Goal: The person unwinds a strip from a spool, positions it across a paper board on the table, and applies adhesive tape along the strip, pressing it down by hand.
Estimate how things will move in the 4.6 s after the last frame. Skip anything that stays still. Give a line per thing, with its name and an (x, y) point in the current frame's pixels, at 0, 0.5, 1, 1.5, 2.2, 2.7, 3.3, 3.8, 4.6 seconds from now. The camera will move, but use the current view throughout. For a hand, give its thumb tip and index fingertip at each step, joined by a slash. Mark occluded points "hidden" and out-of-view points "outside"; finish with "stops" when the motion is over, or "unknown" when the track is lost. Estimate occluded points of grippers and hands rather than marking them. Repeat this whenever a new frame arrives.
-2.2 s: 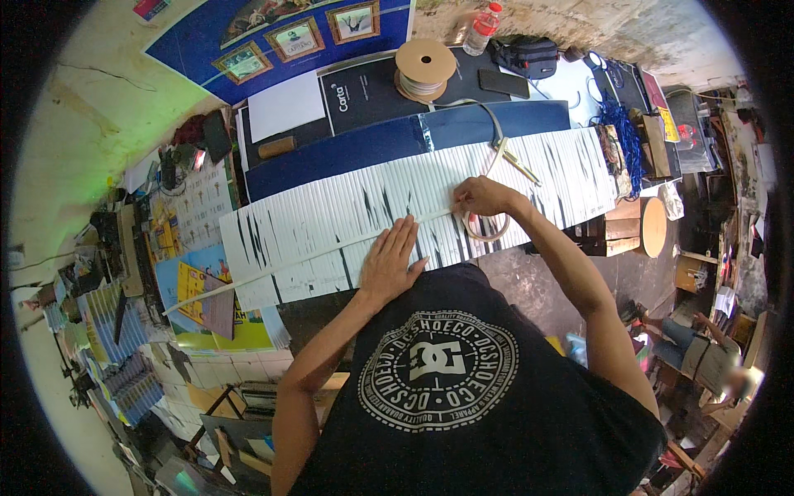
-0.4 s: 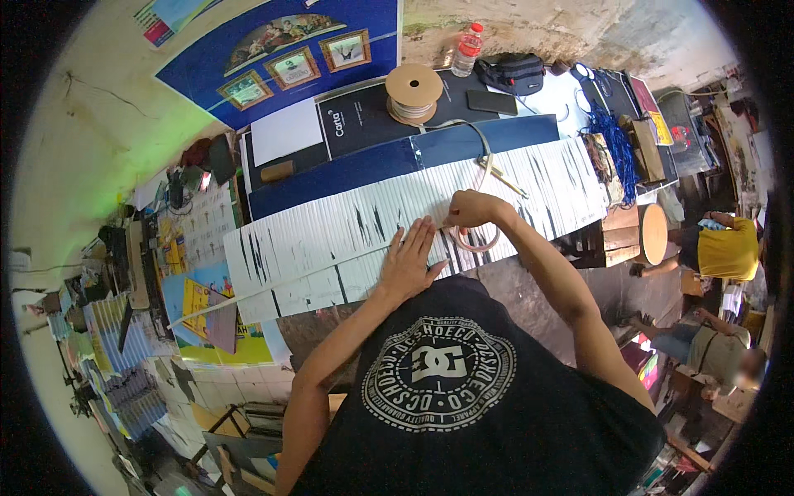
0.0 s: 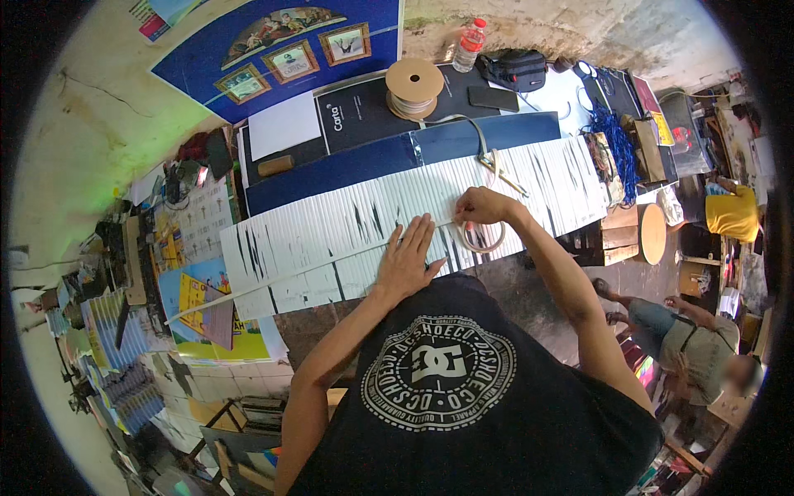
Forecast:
cardboard spool of white strip: (413, 88) (413, 88) (413, 88) (413, 88) (413, 88) (413, 88) (413, 88) (413, 88) (453, 70)
long white strip: (378, 246) (378, 244) (429, 231) (431, 235) (436, 232) (437, 222) (416, 226) (392, 235) (359, 201)
roll of adhesive tape: (480, 232) (480, 232) (479, 229) (482, 229) (487, 227) (480, 228) (470, 237) (419, 210) (419, 210)
right hand: (459, 218)/(461, 217) (457, 219)/(460, 217) (457, 220)/(458, 218) (453, 225)/(453, 222) (457, 219)/(458, 219) (453, 216)/(455, 216) (422, 224)/(442, 225) (410, 178)/(420, 172) (452, 60)/(455, 49)

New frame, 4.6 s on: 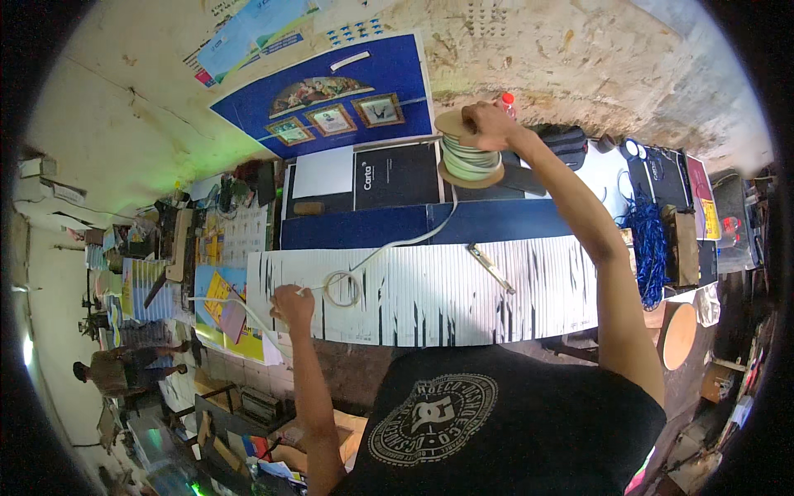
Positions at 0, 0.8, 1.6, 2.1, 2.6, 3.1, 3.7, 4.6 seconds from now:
cardboard spool of white strip: (469, 150) (472, 153) (421, 137) (470, 137) (418, 143) (426, 187) (432, 176) (432, 176)
long white strip: (366, 259) (368, 257) (369, 255) (337, 291) (308, 298) (340, 295) (370, 255) (363, 250)
utility knife: (490, 268) (490, 268) (490, 268) (490, 268) (490, 268) (490, 268) (490, 268) (668, 295)
left hand: (307, 293)/(294, 288) (313, 184)/(307, 194) (346, 178)/(345, 164) (269, 218)/(281, 243) (206, 299)/(221, 296) (337, 250)/(345, 239) (314, 320)/(311, 314) (300, 314)/(297, 309)
right hand: (462, 143)/(471, 128) (518, 107)/(493, 99) (488, 62)/(438, 59) (477, 95)/(450, 93) (402, 142)/(399, 117) (379, 219)/(366, 193) (562, 238)/(563, 218) (652, 296)/(659, 293)

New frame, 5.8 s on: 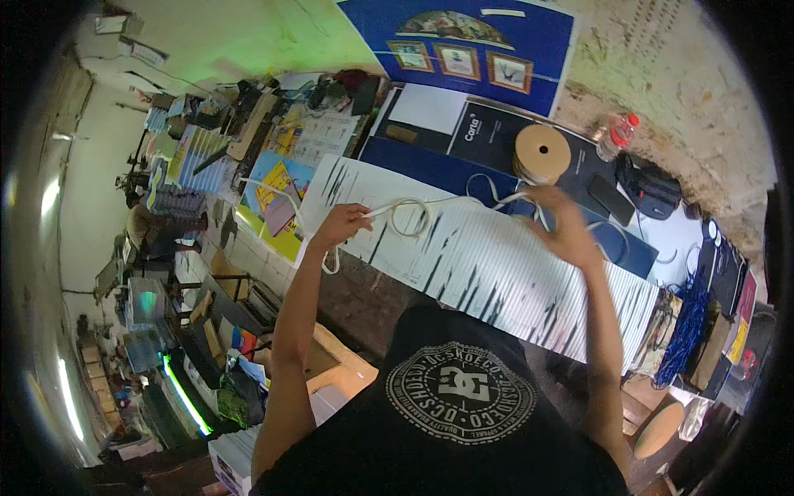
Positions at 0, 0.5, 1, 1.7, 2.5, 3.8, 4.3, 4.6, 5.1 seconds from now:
long white strip: (434, 201) (396, 227) (382, 215) (388, 213) (401, 207) (417, 193) (515, 233) (474, 247) (405, 211)
roll of adhesive tape: (408, 217) (428, 251) (411, 255) (415, 241) (422, 244) (399, 251) stops
left hand: (371, 219)/(368, 216) (373, 222)/(376, 216) (353, 212)/(357, 211) (365, 203)/(366, 183) (377, 209)/(378, 209) (363, 194)/(363, 194) (352, 197)/(346, 203) (364, 202)/(360, 202) (367, 200)/(368, 200)
right hand: (528, 224)/(529, 194) (439, 240)/(437, 230) (407, 221)/(417, 235) (404, 233)/(404, 212) (434, 237)/(440, 226) (516, 194)/(533, 196) (736, 301)/(740, 294) (686, 366)/(701, 349) (400, 203)/(402, 201)

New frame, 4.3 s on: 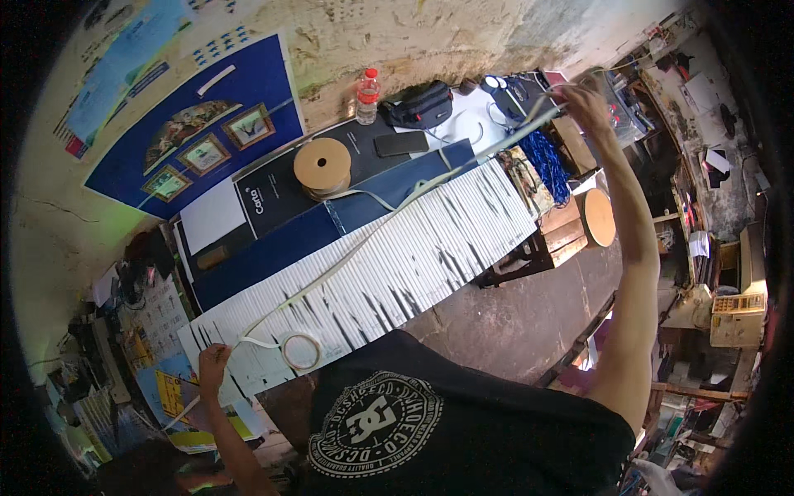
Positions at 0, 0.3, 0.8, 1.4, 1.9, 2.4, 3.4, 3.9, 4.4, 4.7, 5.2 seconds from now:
long white strip: (360, 243) (343, 284) (272, 316) (297, 312) (343, 293) (386, 272) (354, 278) (276, 310) (272, 315) (280, 309) (288, 305)
roll of adhesive tape: (300, 351) (300, 351) (300, 351) (300, 351) (300, 351) (300, 351) (300, 351) (305, 342) (307, 323) (337, 299) (341, 299)
left hand: (227, 347)/(228, 357) (239, 342)/(237, 345) (240, 338)/(241, 338) (247, 333)/(245, 336) (243, 331)/(238, 337) (240, 337)/(236, 341) (250, 324)/(245, 324) (256, 324)/(254, 324) (275, 340)/(264, 322) (280, 341)/(262, 321) (281, 341)/(265, 319)
right hand: (554, 100)/(552, 93) (564, 170)/(562, 150) (264, 315)/(262, 312) (330, 303)/(340, 304) (423, 262)/(433, 262) (483, 228)/(495, 229) (526, 196)/(530, 183) (312, 331)/(293, 313) (304, 325)/(299, 311) (308, 294)/(312, 288) (311, 291)/(316, 287)

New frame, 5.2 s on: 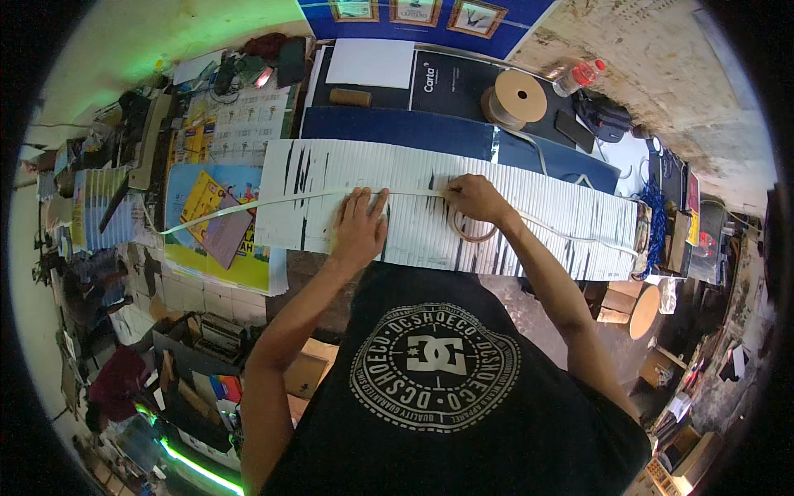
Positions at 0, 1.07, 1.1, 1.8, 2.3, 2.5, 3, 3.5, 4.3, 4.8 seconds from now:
long white strip: (416, 192) (437, 192) (439, 193) (458, 196) (433, 193) (432, 192) (493, 204) (493, 205) (520, 214) (519, 217)
roll of adhesive tape: (473, 221) (473, 218) (475, 219) (508, 230) (507, 229) (509, 227) (544, 237) (541, 240) (549, 243) (546, 250)
left hand: (382, 221)/(385, 189) (435, 224)/(434, 191) (436, 224)/(435, 191) (434, 223)/(434, 189) (472, 230)/(472, 193) (474, 233)/(475, 198) unknown
right hand: (447, 195)/(450, 194) (447, 193)/(461, 191) (450, 195)/(465, 194) (488, 204)/(490, 209) (486, 205)/(494, 209) (491, 205)/(504, 215) (525, 212)/(530, 219) (521, 214)/(525, 221) (531, 219)/(540, 230) (535, 221)/(533, 221)

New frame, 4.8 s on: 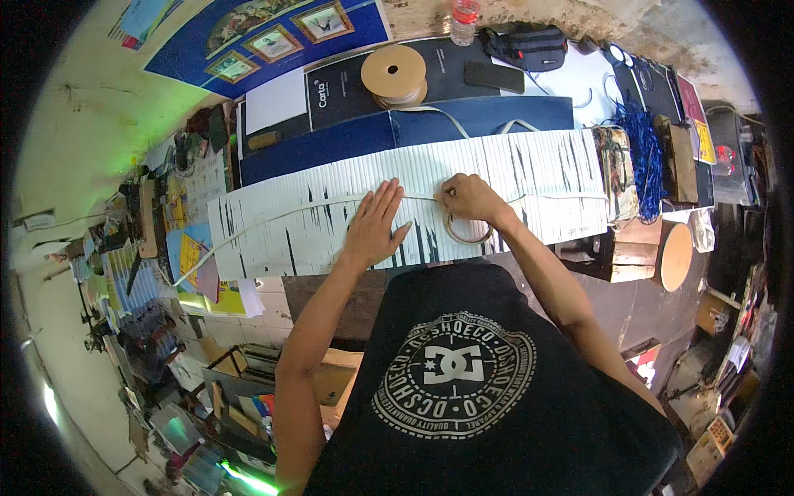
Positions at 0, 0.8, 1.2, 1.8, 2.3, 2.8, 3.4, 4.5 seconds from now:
long white strip: (419, 197) (423, 195) (409, 194) (405, 191) (368, 206) (409, 169) (340, 190) (294, 211)
roll of adhesive tape: (469, 223) (475, 218) (479, 221) (479, 212) (482, 209) (414, 212) (292, 230) (292, 230)
left hand: (408, 224)/(399, 187) (423, 224)/(412, 186) (397, 229)/(386, 194) (363, 191)/(357, 174) (443, 197)/(438, 188) (393, 175)/(392, 176) (323, 191)/(326, 199) (208, 228)/(211, 238)
right hand: (439, 196)/(445, 196) (444, 195)/(450, 192) (448, 196)/(457, 195) (442, 192)/(454, 192) (452, 189)/(458, 191) (411, 183)/(415, 168) (358, 190)/(365, 191) (455, 167)/(478, 176)

